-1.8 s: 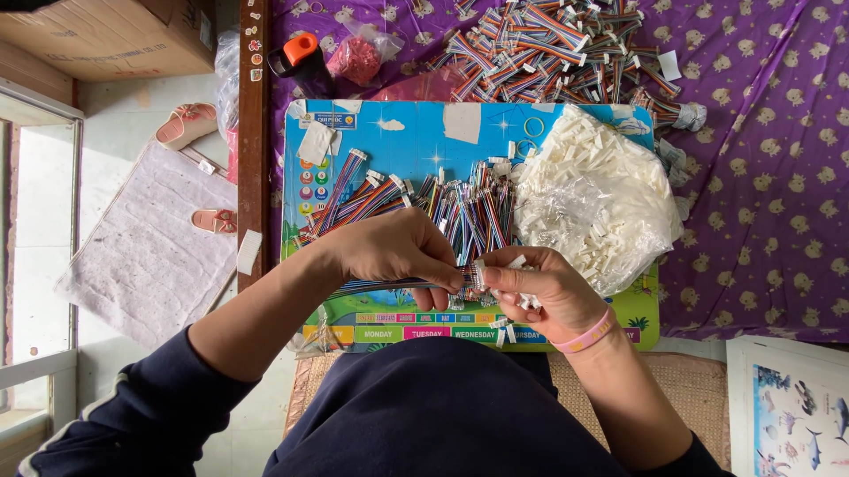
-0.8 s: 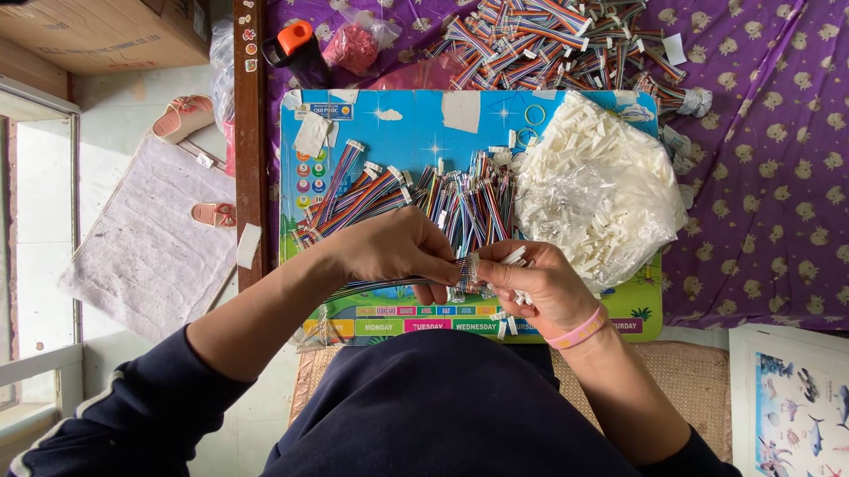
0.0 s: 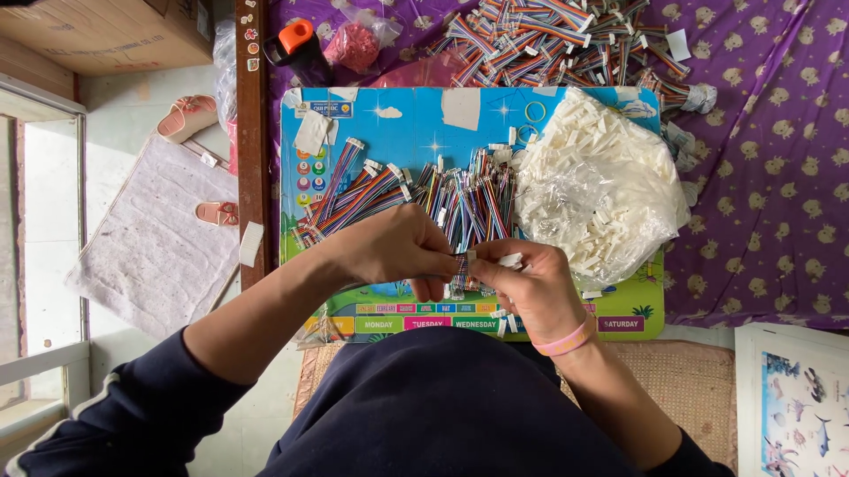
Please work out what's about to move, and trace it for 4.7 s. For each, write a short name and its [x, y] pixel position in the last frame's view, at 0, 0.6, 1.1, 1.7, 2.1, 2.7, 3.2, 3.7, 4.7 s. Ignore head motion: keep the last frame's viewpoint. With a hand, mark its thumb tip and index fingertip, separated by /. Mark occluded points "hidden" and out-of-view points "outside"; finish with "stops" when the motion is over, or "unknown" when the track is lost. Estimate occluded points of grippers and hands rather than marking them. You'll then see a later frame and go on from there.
multicolored ribbon cable: [391, 281] [394, 269] [394, 215] [382, 191] stops
multicolored ribbon cable: hidden hidden hidden [503, 218] [502, 188] [489, 177] [458, 212] [430, 278] [431, 280]
handful of small white connectors: [512, 270] [511, 272] [536, 271] [557, 292] [532, 297] [518, 293] [516, 319] [535, 269] [523, 274]
left hand: [458, 270]/[453, 290] [463, 263]/[452, 287] [430, 205]/[430, 221] [492, 249]/[501, 258] [492, 233]/[496, 238] [492, 224]/[490, 255] [451, 148]/[468, 148] [493, 244]/[494, 258] [494, 240]/[493, 259]
right hand: [471, 264]/[468, 262] [475, 260]/[472, 254] [522, 224]/[512, 249] [522, 258]/[516, 272] [498, 255]/[486, 279] [482, 256]/[489, 284] [479, 297]/[491, 325] [499, 216]/[487, 234] [498, 219]/[481, 225]

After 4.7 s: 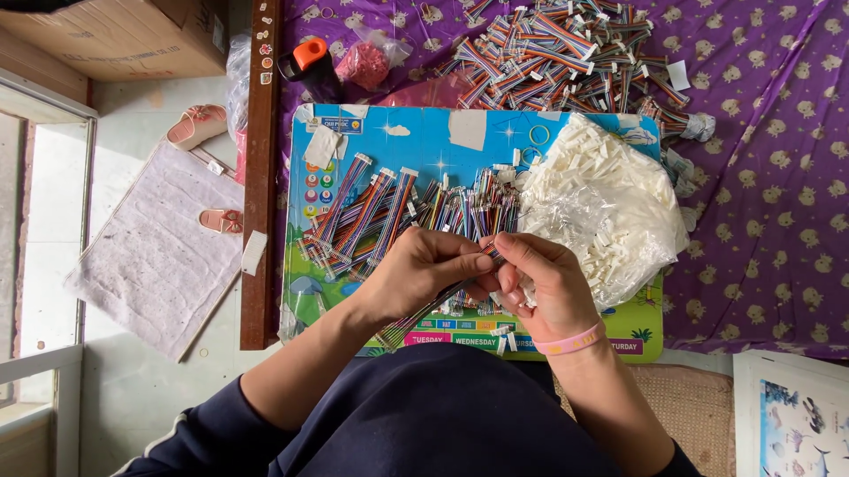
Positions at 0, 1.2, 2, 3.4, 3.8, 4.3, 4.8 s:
multicolored ribbon cable: [435, 297] [409, 293] [400, 296] [398, 291] [397, 292] [400, 296] [395, 304]
left hand: [499, 261]/[497, 279] [477, 284]/[480, 290] [474, 296]/[473, 303] [470, 292]/[468, 299] [469, 291]/[466, 298] [468, 295]/[462, 310] [467, 285]/[464, 310]
right hand: [503, 240]/[486, 244] [488, 284]/[475, 275] [499, 289]/[485, 277] [486, 282]/[478, 274] [485, 285]/[478, 279] [482, 283]/[477, 280] [479, 279]/[474, 276]

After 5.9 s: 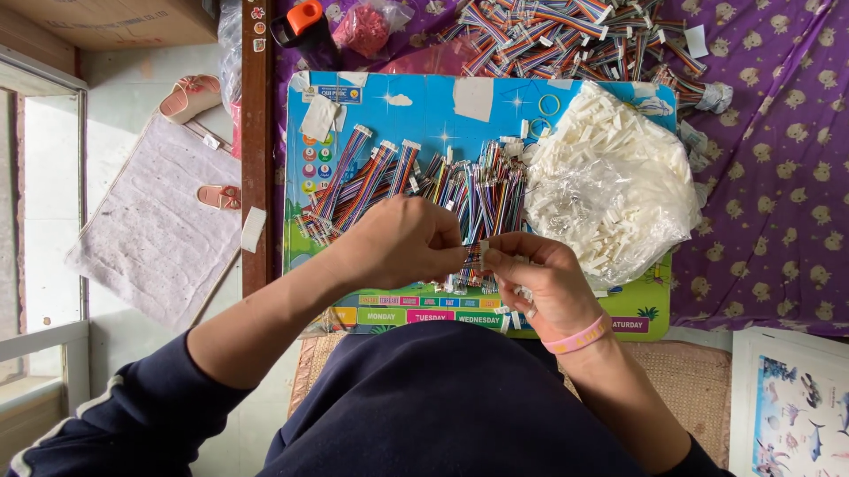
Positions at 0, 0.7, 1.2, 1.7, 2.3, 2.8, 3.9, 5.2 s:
multicolored ribbon cable: [401, 276] [399, 278] [403, 271] [403, 273] [405, 271] [401, 260] [411, 199] [418, 190]
left hand: [471, 253]/[445, 267] [465, 252]/[455, 280] [465, 250]/[452, 267] [461, 251]/[455, 266] [466, 246]/[464, 270] [465, 246]/[458, 264] [432, 194]/[411, 165] [493, 208]/[494, 230]
right hand: [487, 256]/[480, 248] [490, 254]/[480, 241] [491, 250]/[484, 243] [489, 252]/[482, 241] [483, 247]/[480, 241] [485, 242]/[479, 234] [517, 263]/[524, 285] [483, 270]/[489, 279]

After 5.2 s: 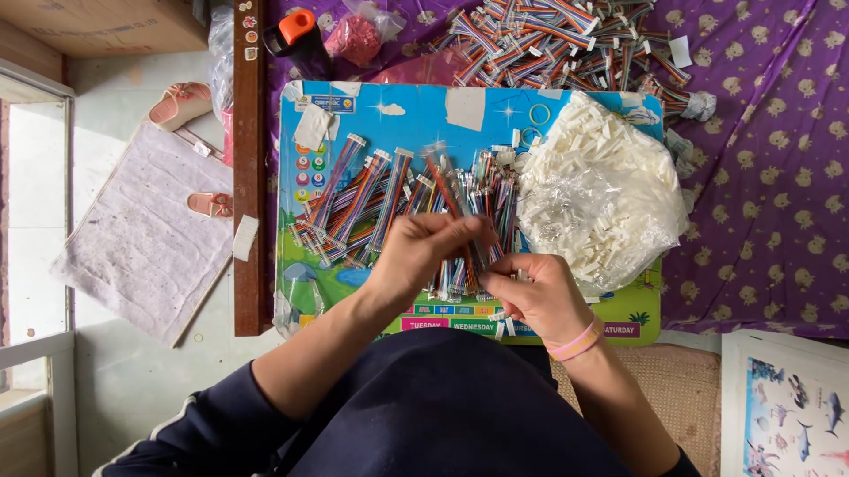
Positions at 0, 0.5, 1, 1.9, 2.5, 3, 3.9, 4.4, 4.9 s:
multicolored ribbon cable: [458, 212] [447, 279] [447, 287] [447, 286] [445, 266] [446, 293] [437, 283] [427, 283] [425, 291]
handful of small white connectors: hidden [536, 276] [534, 279] [528, 285] [524, 289] [526, 281] [521, 293] [527, 270] [526, 280]
left hand: [488, 219]/[489, 240] [490, 214]/[488, 231] [504, 244]/[494, 269] [496, 246]/[491, 264] [485, 241]/[487, 253] [503, 253]/[499, 276] [493, 250]/[497, 263] [481, 258]/[486, 267] [481, 267]/[485, 275]
right hand: [478, 279]/[484, 288] [512, 231]/[502, 260] [508, 228]/[493, 229] [507, 240]/[499, 231] [510, 233]/[500, 230] [499, 227]/[487, 231] [506, 230]/[499, 253] [515, 245]/[497, 229] [510, 240]/[488, 236]

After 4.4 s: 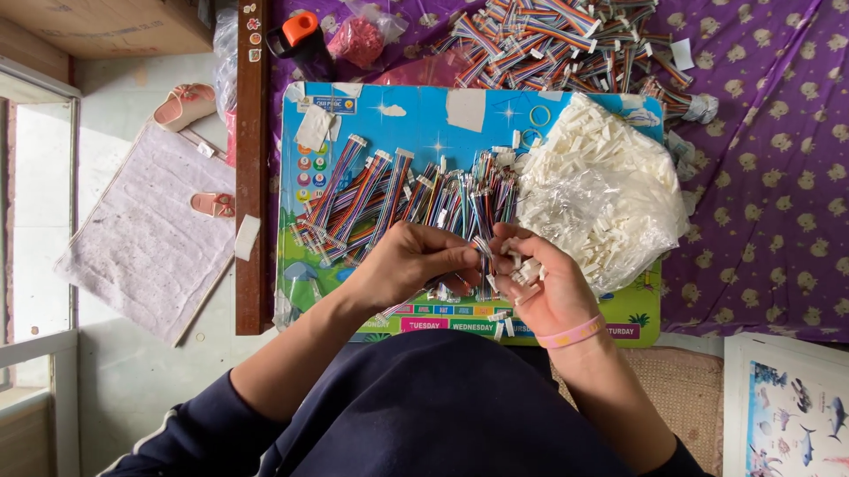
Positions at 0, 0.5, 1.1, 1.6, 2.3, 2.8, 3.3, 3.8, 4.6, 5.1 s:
multicolored ribbon cable: [424, 282] [422, 290] [405, 292] [399, 289] [396, 287] [398, 287] [399, 290] [397, 293] [400, 280] [397, 278]
handful of small white connectors: [525, 270] [523, 280] [521, 291] [532, 292] [530, 295] [533, 295] [524, 295] [526, 284] stops
left hand: [478, 258]/[483, 267] [479, 266]/[482, 275] [475, 278]/[474, 286] [476, 282]/[475, 287] [472, 282]/[467, 287] [471, 280]/[467, 286] [467, 280]/[460, 295] [467, 287]/[462, 296] [458, 260]/[463, 270] [467, 268]/[453, 290]
right hand: [514, 245]/[495, 229] [508, 240]/[486, 236] [502, 267]/[488, 259] [499, 270]/[484, 259] [493, 273]/[480, 263] [488, 274]/[479, 268] [484, 274]/[477, 267] [479, 281]/[474, 276] [482, 275]/[474, 269] [484, 265]/[479, 255]

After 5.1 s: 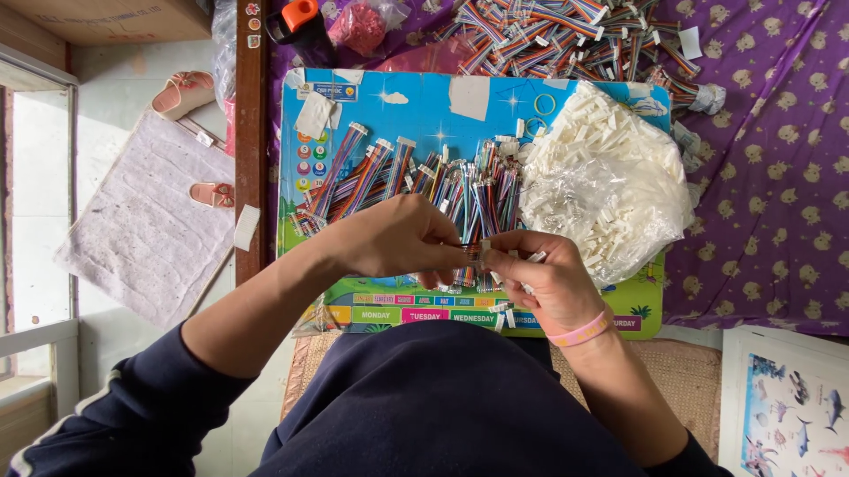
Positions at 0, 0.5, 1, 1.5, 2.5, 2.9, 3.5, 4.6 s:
multicolored ribbon cable: [398, 269] [404, 269] [402, 262] [401, 254] [409, 233] [410, 240] [391, 197] [391, 197]
multicolored ribbon cable: hidden hidden hidden hidden hidden hidden [496, 237] [475, 192]
handful of small white connectors: [529, 274] [523, 275] [518, 279] [515, 284] [520, 286] [520, 285] [551, 271] [532, 270]
left hand: [469, 259]/[454, 281] [473, 248]/[465, 277] [470, 248]/[453, 274] [471, 250]/[459, 265] [473, 251]/[457, 253] [473, 254]/[465, 256] [448, 224]/[445, 221] [490, 198]/[494, 218]
right hand: [486, 256]/[481, 246] [486, 255]/[479, 248] [482, 250]/[478, 242] [480, 252]/[478, 246] [492, 250]/[485, 242] [492, 248]/[484, 246] [513, 269]/[519, 285] [485, 268]/[493, 287]

